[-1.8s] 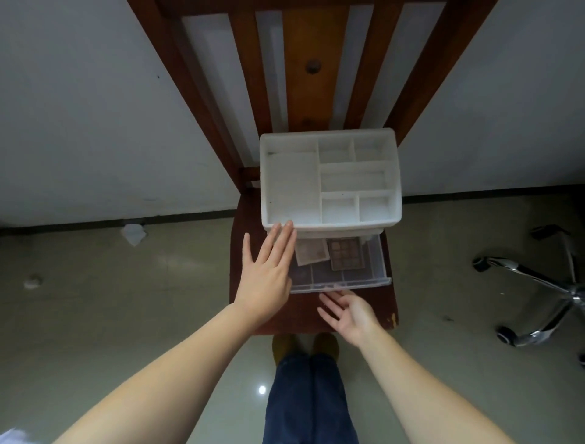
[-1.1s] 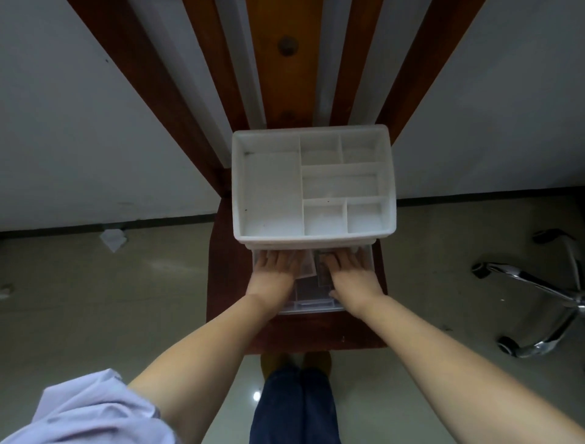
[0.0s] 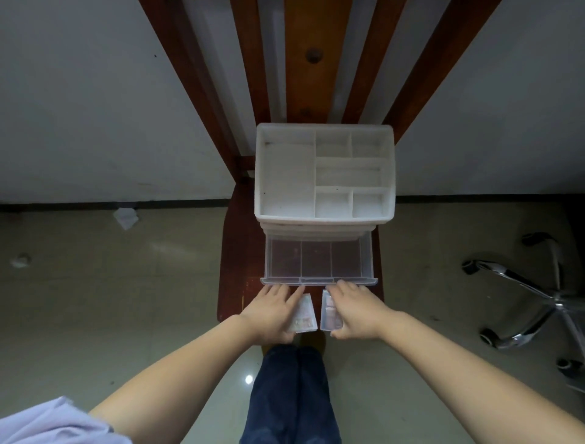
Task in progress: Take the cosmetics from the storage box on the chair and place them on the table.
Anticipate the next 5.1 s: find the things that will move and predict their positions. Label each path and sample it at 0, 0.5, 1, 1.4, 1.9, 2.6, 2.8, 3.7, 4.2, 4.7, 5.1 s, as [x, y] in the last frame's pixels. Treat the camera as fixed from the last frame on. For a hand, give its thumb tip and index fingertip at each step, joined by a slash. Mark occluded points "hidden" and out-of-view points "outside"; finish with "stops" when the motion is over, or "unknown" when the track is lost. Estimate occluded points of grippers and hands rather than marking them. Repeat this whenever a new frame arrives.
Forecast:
clear pastel eyeshadow palette: [300, 314] [299, 259] [232, 280] outside hidden hidden hidden hidden hidden hidden hidden
dark nine-pan eyeshadow palette: [332, 311] [336, 258] [289, 269] outside hidden hidden hidden hidden hidden hidden hidden
clear plastic middle drawer: [318, 260] [318, 234] stops
left hand: [298, 332]/[304, 279] [294, 273]/[300, 229] [240, 293]/[216, 235] outside unknown
right hand: [328, 331]/[324, 279] [327, 276]/[337, 233] [281, 296]/[286, 227] outside/[64, 397] unknown

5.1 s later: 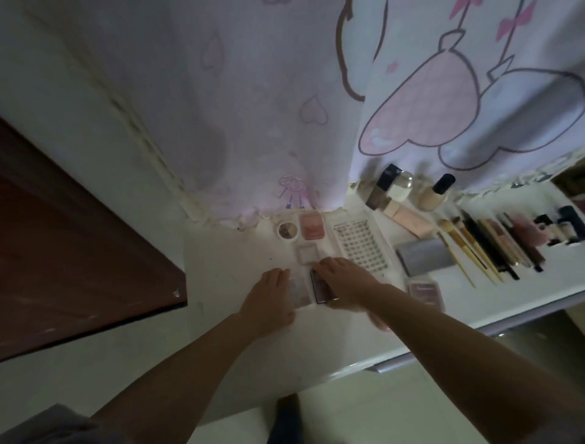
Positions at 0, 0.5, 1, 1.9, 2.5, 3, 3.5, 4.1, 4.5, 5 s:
clear pastel eyeshadow palette: [298, 290] [311, 301] hidden hidden hidden hidden hidden hidden hidden hidden
dark nine-pan eyeshadow palette: [324, 286] [345, 299] hidden hidden hidden hidden hidden hidden hidden hidden
left hand: [296, 308]/[289, 266] [483, 337]/[463, 302] outside unknown
right hand: [324, 300]/[313, 264] [509, 349]/[516, 319] outside unknown

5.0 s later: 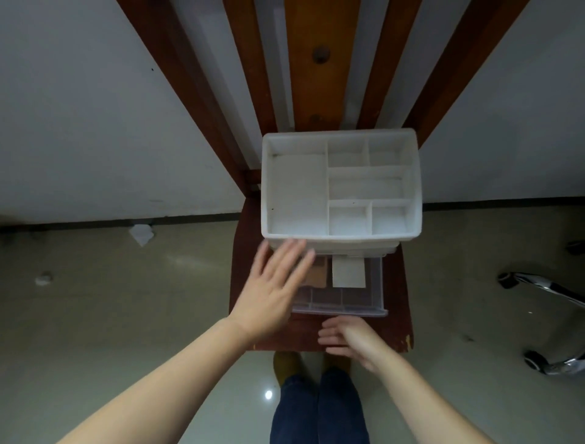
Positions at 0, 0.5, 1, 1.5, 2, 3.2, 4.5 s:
pinkish-tan four-pan palette: [314, 272] [316, 273] [313, 283] [303, 319] [304, 345] [308, 300] [277, 332]
silver square powder compact: [348, 272] [343, 273] [355, 290] [362, 330] [343, 341] [345, 287] [316, 311]
clear plastic bottom drawer: [336, 289] [336, 289] [336, 289] [336, 289] [328, 285] [331, 254] [331, 254]
left hand: [288, 287]/[307, 248] [303, 280]/[320, 248] [312, 309]/[315, 253] [308, 339]/[291, 272] [301, 364]/[314, 307] [307, 317]/[312, 260] [287, 300]/[276, 292]
right hand: [335, 326]/[323, 324] [349, 282]/[338, 248] [344, 306]/[355, 259] [346, 344]/[364, 293] [343, 357]/[340, 310] [344, 307]/[347, 253] [323, 322]/[324, 271]

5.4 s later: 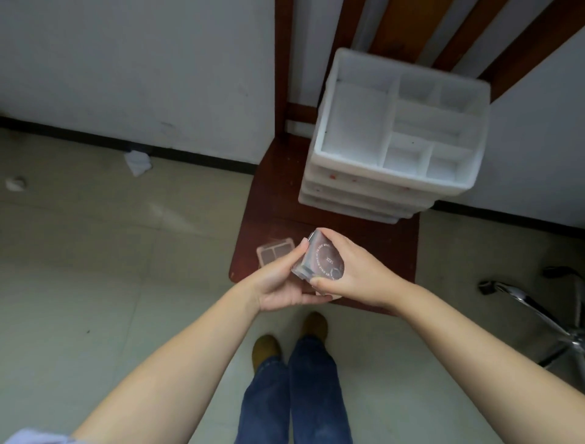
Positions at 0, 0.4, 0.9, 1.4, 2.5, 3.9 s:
pinkish-tan four-pan palette: [275, 253] [275, 253] [275, 253] [275, 253] [275, 253] outside
silver square powder compact: [321, 259] [282, 278] [283, 269] [310, 251] [315, 260] [147, 293]
beige square powder puff: [331, 296] [331, 296] [329, 273] [308, 250] hidden hidden
left hand: [313, 239]/[337, 259] [271, 257]/[301, 276] [271, 250]/[299, 263] [296, 238]/[327, 246] [297, 245]/[329, 257] [82, 433]/[1, 413]
right hand: [309, 280]/[314, 229] [323, 249]/[321, 251] [330, 278]/[330, 270] [309, 264]/[307, 246] [306, 282]/[316, 258] [171, 330]/[172, 293]

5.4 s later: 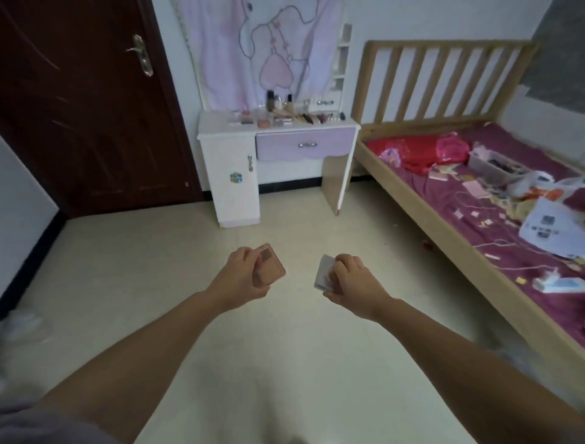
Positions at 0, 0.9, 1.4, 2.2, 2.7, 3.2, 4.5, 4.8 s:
pinkish-tan four-pan palette: [268, 265] [218, 137] [213, 118] [212, 118] [205, 119] [210, 104] [208, 110] [208, 110]
silver square powder compact: [326, 274] [252, 143] [238, 119] [215, 129] [215, 123] stops
left hand: [269, 285]/[263, 255] [217, 147]/[214, 136] [215, 124]/[210, 117] [212, 123]/[211, 118] [200, 119]/[204, 120] [206, 104]/[210, 107] [202, 118]/[204, 119] [206, 123]/[211, 125]
right hand: [326, 291]/[335, 274] [251, 149]/[256, 144] [239, 124]/[241, 120] [213, 131]/[215, 129] [211, 124]/[206, 120] [210, 101]/[211, 101] [213, 110]/[214, 111] [216, 132]/[215, 128]

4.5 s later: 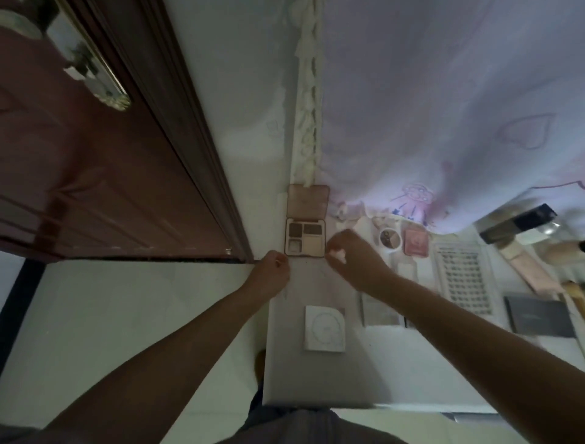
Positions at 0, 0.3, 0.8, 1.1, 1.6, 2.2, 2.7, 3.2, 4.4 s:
clear pastel eyeshadow palette: [380, 311] [380, 311] [380, 311] [380, 311] [380, 311] [373, 310] [372, 304] [322, 349] [294, 353]
silver square powder compact: [325, 329] [319, 328] [301, 301] [304, 299] [301, 293] stops
left hand: [285, 264]/[291, 265] [298, 313]/[310, 312] [285, 279]/[319, 295] [286, 289]/[307, 295] [278, 289]/[298, 284] [355, 303]/[355, 294] [351, 284]/[388, 295] [301, 331]/[335, 340] [379, 326]/[380, 313]
right hand: [325, 255]/[325, 250] [323, 356]/[320, 319] [307, 295]/[306, 284] [324, 261]/[314, 259] [321, 256]/[315, 259] [376, 328]/[372, 291] [369, 329]/[366, 286] [346, 313]/[343, 314] [419, 312]/[418, 301]

